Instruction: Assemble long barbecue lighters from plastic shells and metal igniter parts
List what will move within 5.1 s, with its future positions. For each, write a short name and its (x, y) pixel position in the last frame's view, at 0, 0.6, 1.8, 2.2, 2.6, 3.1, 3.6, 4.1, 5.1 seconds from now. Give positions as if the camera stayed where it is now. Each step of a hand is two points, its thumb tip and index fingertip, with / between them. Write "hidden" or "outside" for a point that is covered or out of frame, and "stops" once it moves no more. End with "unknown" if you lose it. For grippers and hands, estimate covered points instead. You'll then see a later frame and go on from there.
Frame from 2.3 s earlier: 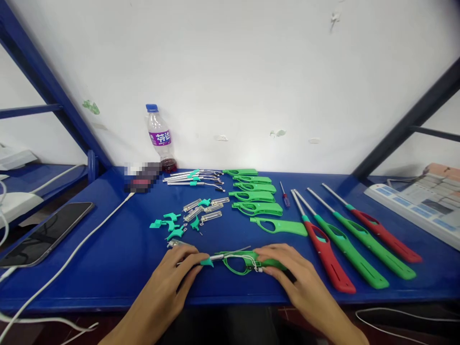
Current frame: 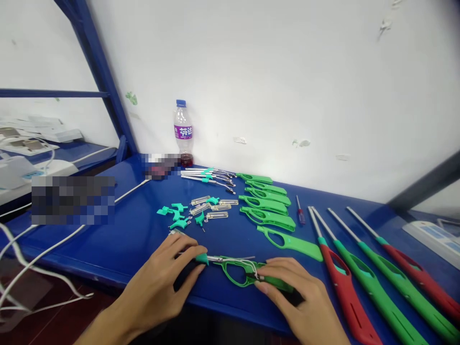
metal nozzle tube with teal collar and wires: (202, 259) (200, 256) (178, 247) (181, 247) (180, 247) (179, 248) (185, 245) (190, 245) (182, 244)
teal plastic trigger: (200, 219) (201, 220) (245, 268) (247, 268) (247, 268) (246, 268) (248, 270) stops
left hand: (197, 264)/(208, 254) (195, 210)/(208, 216) (235, 259)/(239, 266) (226, 255)/(244, 263) (221, 256)/(245, 263) (221, 258)/(241, 262) (230, 265)/(242, 268) (221, 267)/(249, 267) (223, 257)/(243, 268)
right hand: (259, 281)/(256, 278) (268, 282)/(256, 276) (269, 280)/(253, 273) (269, 280)/(253, 274) (269, 279)/(257, 273) (271, 279)/(261, 277) (271, 281)/(262, 281) (270, 284)/(259, 280) (269, 288)/(258, 282)

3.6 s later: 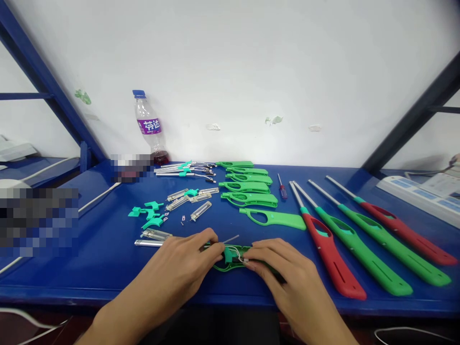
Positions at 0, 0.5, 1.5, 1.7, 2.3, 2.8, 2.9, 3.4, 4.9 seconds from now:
metal nozzle tube with teal collar and wires: (158, 243) (163, 243) (148, 241) (194, 246) (195, 248) (157, 241) (156, 242) (156, 241) (149, 247)
left hand: (210, 254)/(224, 255) (201, 258)/(231, 252) (199, 247)/(222, 253) (200, 234)/(211, 234) (206, 248)/(218, 246) (213, 249)/(229, 253) (214, 250)/(228, 256) (214, 252)/(228, 248) (214, 249)/(223, 255)
right hand: (252, 260)/(244, 262) (251, 263)/(240, 262) (251, 268)/(240, 264) (249, 266)/(239, 264) (250, 264)/(241, 262) (251, 264)/(239, 262) (249, 265)/(239, 263) (254, 241)/(244, 228) (248, 248)/(226, 254)

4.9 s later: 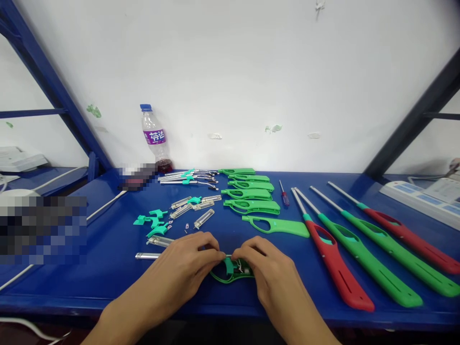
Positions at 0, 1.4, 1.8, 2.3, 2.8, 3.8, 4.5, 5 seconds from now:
metal nozzle tube with teal collar and wires: (156, 256) (172, 263) stops
clear plastic fuel tank: (204, 218) (241, 215) (233, 223) (212, 237) (214, 235) (214, 240) (213, 241) (219, 238)
small metal valve lever: (187, 226) hidden hidden (203, 232) (204, 238) (206, 243) (208, 246) (210, 243)
left hand: (218, 258)/(227, 264) (184, 223)/(186, 231) (193, 220)/(200, 222) (200, 223)/(200, 222) (193, 230)/(196, 230) (190, 234)/(198, 241) (172, 263)/(168, 272) unknown
right hand: (252, 257)/(230, 263) (241, 218)/(238, 219) (230, 226)/(231, 226) (216, 239)/(205, 239) (218, 240)/(205, 239) (219, 237)/(206, 242) (222, 234)/(209, 239) (227, 228)/(217, 239)

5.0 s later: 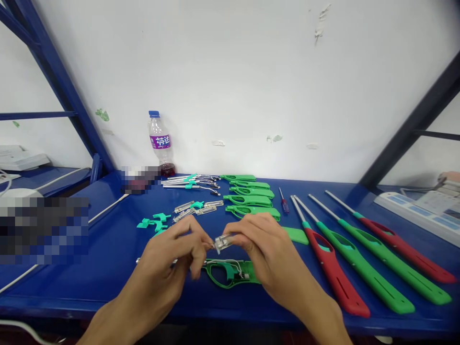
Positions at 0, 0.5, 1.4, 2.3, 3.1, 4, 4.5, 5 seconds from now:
green lighter shell half: (243, 274) (243, 275) (250, 275) (248, 276) (255, 278) stops
metal nozzle tube with teal collar and wires: (204, 264) (159, 260) (170, 261) (175, 257) (177, 260) (177, 262) (177, 266) (177, 266)
clear plastic fuel tank: (226, 241) (250, 246) (252, 267) (258, 287) (259, 255) (251, 262) stops
small metal valve lever: (216, 246) (241, 248) (241, 273) (245, 299) (249, 254) (245, 262) hidden hidden
right hand: (234, 232)/(223, 242) (245, 258)/(248, 258) (256, 264)/(251, 271) (254, 264)/(251, 278) (261, 253)/(262, 269) (258, 259)/(262, 280) (257, 260)/(262, 282) (255, 261)/(256, 278)

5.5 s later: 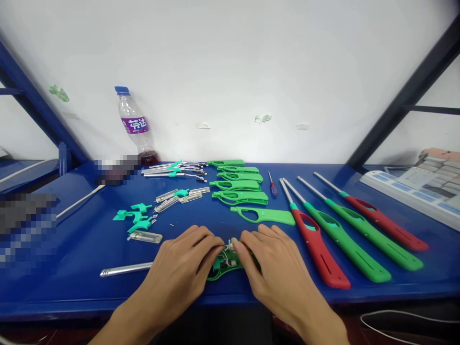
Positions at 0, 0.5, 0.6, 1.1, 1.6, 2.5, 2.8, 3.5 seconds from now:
metal nozzle tube with teal collar and wires: (149, 266) (150, 266) (150, 268) (156, 258) (155, 260) (156, 255) stops
clear plastic fuel tank: (232, 246) (232, 248) (232, 248) (232, 249) (246, 249) (238, 255) stops
left hand: (218, 246)/(225, 249) (216, 250)/(225, 252) (215, 250)/(225, 252) (214, 250)/(224, 253) (219, 255)/(229, 246) (229, 263)/(225, 257) (229, 263)/(227, 254) (230, 264)/(223, 267)
right hand: (239, 242)/(242, 260) (239, 244)/(239, 261) (239, 244)/(237, 260) (238, 246)/(239, 263) (238, 241)/(241, 251) (236, 246)/(242, 257) (234, 249)/(239, 261) (247, 241)/(250, 263)

